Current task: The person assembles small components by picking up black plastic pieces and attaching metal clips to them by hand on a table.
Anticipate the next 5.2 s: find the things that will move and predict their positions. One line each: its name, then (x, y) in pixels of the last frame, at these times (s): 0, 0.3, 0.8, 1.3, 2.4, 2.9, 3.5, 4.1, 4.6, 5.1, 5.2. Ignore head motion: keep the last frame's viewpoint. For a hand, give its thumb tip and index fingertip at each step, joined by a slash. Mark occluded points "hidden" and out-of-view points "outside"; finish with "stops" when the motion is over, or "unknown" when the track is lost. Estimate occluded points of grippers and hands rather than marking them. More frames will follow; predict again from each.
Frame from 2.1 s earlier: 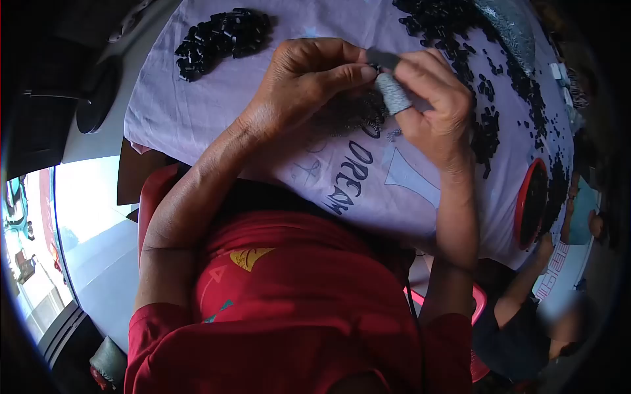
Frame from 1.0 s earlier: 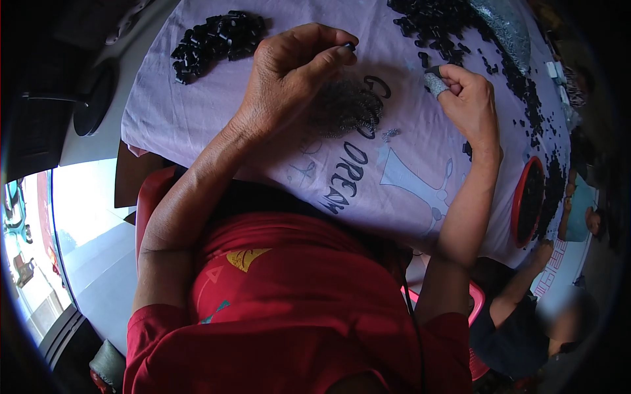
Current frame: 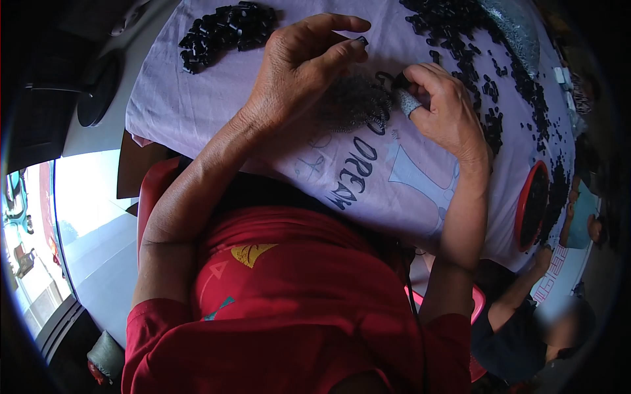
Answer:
small black plastic piece: (362, 41) (381, 73) hidden hidden hidden hidden hidden hidden (372, 57) (379, 70) (378, 68)
left hand: (360, 47)/(365, 38) (370, 74)/(372, 69) (369, 81)/(367, 71) (369, 75)/(360, 68) (376, 67)/(359, 73) (370, 74)/(365, 67) (368, 65)/(360, 65) (367, 48)/(379, 59) (372, 61)/(389, 52) (377, 75)/(381, 65) (377, 75)/(381, 65)
right hand: (416, 96)/(412, 83) (407, 90)/(405, 80) (389, 84)/(388, 71) (389, 88)/(386, 69) (393, 83)/(388, 74) (392, 82)/(388, 70) (388, 83)/(385, 64) (398, 73)/(398, 61) (407, 79)/(405, 62) (399, 83)/(399, 66) (398, 80)/(397, 66)

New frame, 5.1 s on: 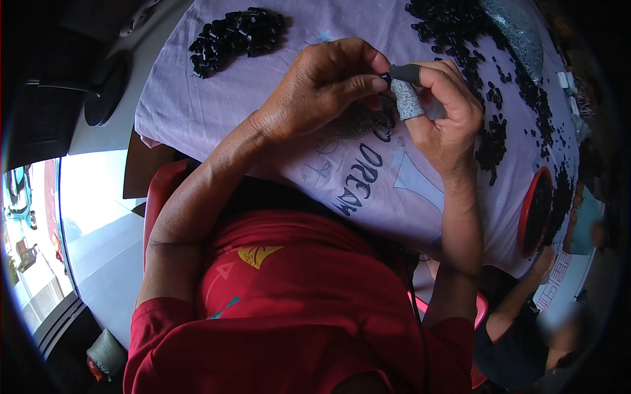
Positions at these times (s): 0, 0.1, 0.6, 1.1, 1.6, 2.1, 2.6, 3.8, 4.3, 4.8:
small black plastic piece: (385, 78) (385, 76) (379, 58) (381, 62) (383, 68) (387, 74) (383, 67) (389, 74) (389, 78) (388, 89)
left hand: (384, 83)/(388, 73) (384, 83)/(388, 73) (377, 60)/(382, 56) (378, 67)/(384, 62) (382, 74)/(387, 68) (387, 78)/(391, 74) (384, 73)/(387, 67) (385, 80)/(387, 74) (387, 84)/(387, 79) (384, 94)/(384, 91)
right hand: (405, 91)/(405, 74) (404, 88)/(403, 74) (473, 72)/(477, 64) (452, 98)/(449, 86) (441, 89)/(440, 74) (406, 85)/(399, 70) (399, 80)/(394, 69) (406, 89)/(401, 72) (405, 92)/(404, 77) (396, 103)/(398, 88)

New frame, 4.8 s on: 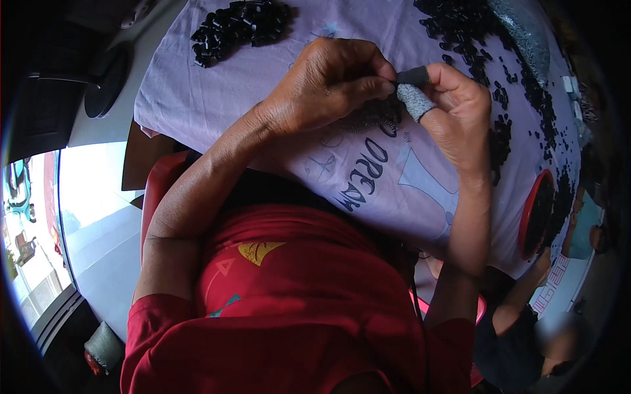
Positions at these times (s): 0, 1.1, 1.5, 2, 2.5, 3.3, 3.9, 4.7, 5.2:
small black plastic piece: (395, 84) (396, 65) (397, 68) (400, 68) (405, 65) (407, 69) hidden hidden hidden
left hand: (391, 88)/(392, 85) (390, 67)/(390, 63) (390, 71)/(387, 68) (392, 68)/(391, 69) (397, 68)/(396, 64) (395, 66)/(395, 72) (404, 69)/(405, 81) (298, 9)/(287, 12) (287, 2)/outside
right hand: (403, 98)/(406, 83) (398, 86)/(410, 71) (400, 87)/(410, 69) (407, 92)/(413, 62) (422, 86)/(417, 55) (424, 81)/(417, 58) (409, 81)/(413, 58) (395, 91)/(396, 73) (447, 68)/(450, 52)

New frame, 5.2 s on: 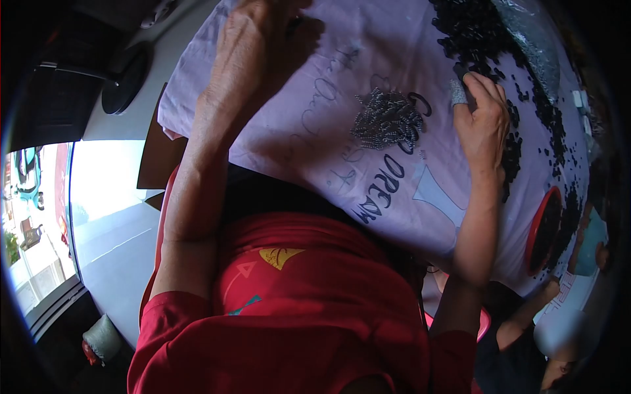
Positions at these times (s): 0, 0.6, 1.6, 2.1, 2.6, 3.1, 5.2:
left hand: (317, 20)/(306, 3) (403, 140)/(419, 79) (411, 123)/(420, 112) (402, 100)/(409, 87) (395, 96)/(397, 79) (391, 91)/(393, 79) unknown
right hand: (462, 88)/(466, 73) (475, 97)/(478, 82) (497, 107)/(499, 98) (475, 106)/(476, 90) (428, 109)/(430, 92) (453, 105)/(455, 90) (465, 97)/(466, 76)

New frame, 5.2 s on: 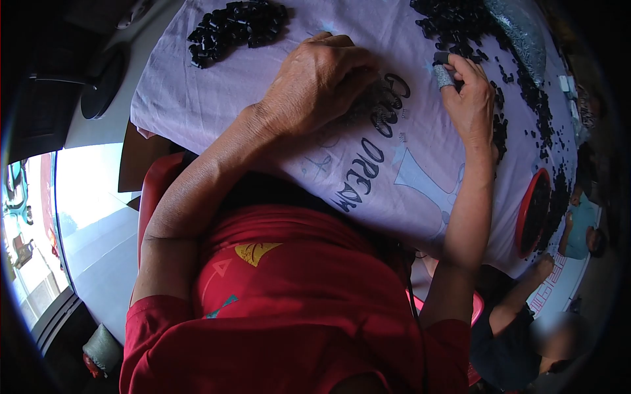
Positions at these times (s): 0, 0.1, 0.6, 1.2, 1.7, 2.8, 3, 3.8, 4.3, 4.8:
small black plastic piece: hidden hidden (433, 70) (421, 69) (409, 72) (385, 61) (380, 54) (377, 54) (383, 61) (392, 78)
small metal spring clip: hidden hidden hidden hidden hidden hidden hidden (400, 105) (405, 86) (396, 81)
right hand: (447, 78)/(447, 56) (447, 78)/(448, 56) (443, 83)/(444, 58) (433, 82)/(431, 62) (419, 85)/(418, 66) (472, 80)/(473, 66) (458, 81)/(460, 66) (419, 109)/(413, 93) (416, 102)/(415, 83) (408, 93)/(404, 74)

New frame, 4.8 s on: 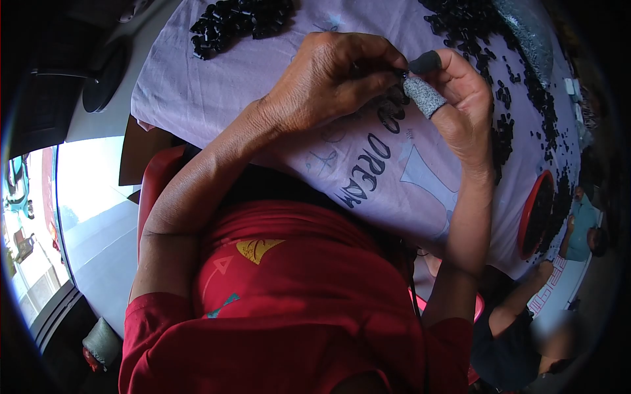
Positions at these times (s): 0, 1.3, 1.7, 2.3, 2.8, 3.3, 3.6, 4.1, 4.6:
right hand: (417, 89)/(413, 69) (432, 82)/(414, 69) (428, 78)/(414, 66) (484, 73)/(489, 69) (485, 83)/(486, 73) (478, 83)/(477, 66) (472, 88)/(472, 67) (468, 85)/(469, 65) (472, 77)/(468, 61)

